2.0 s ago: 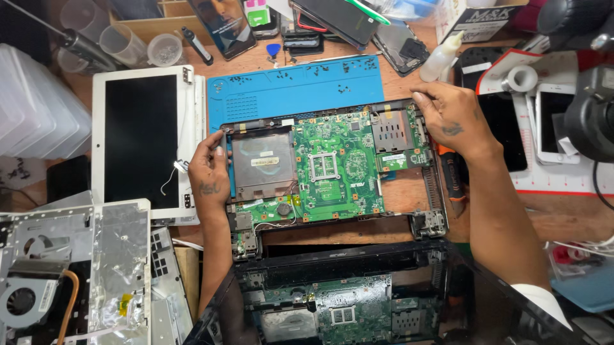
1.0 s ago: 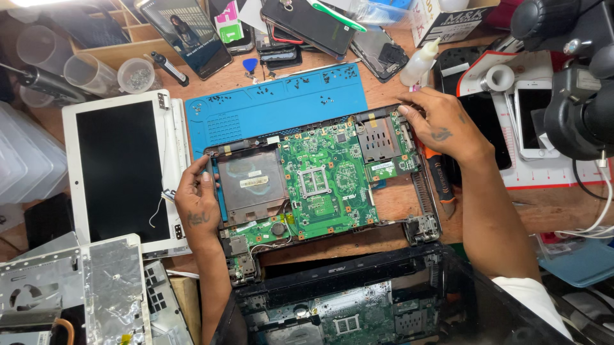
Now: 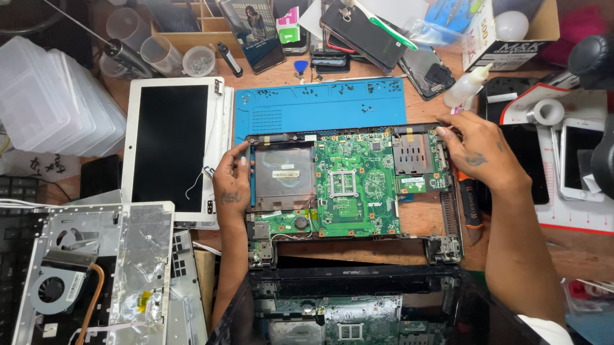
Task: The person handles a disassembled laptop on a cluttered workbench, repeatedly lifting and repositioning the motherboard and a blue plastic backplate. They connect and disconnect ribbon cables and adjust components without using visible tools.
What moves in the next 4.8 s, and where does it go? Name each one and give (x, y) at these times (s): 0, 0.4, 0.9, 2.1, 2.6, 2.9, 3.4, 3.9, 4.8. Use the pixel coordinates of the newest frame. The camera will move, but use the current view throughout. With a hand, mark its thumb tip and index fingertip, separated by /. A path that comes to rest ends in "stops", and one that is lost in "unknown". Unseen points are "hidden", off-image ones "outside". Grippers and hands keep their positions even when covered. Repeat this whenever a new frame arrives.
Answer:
right hand: (441, 129)/(440, 116) (439, 130)/(438, 116) (436, 132)/(437, 118) (432, 135)/(436, 119) stops

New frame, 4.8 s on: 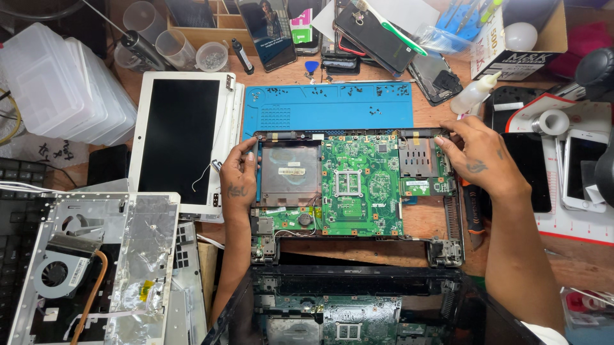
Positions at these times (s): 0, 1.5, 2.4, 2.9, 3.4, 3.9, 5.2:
right hand: (439, 140)/(443, 124) (439, 145)/(446, 142) (429, 153)/(441, 154) (432, 149)/(443, 148) (455, 134)/(464, 135) (461, 135)/(462, 134) (451, 139)/(444, 129)

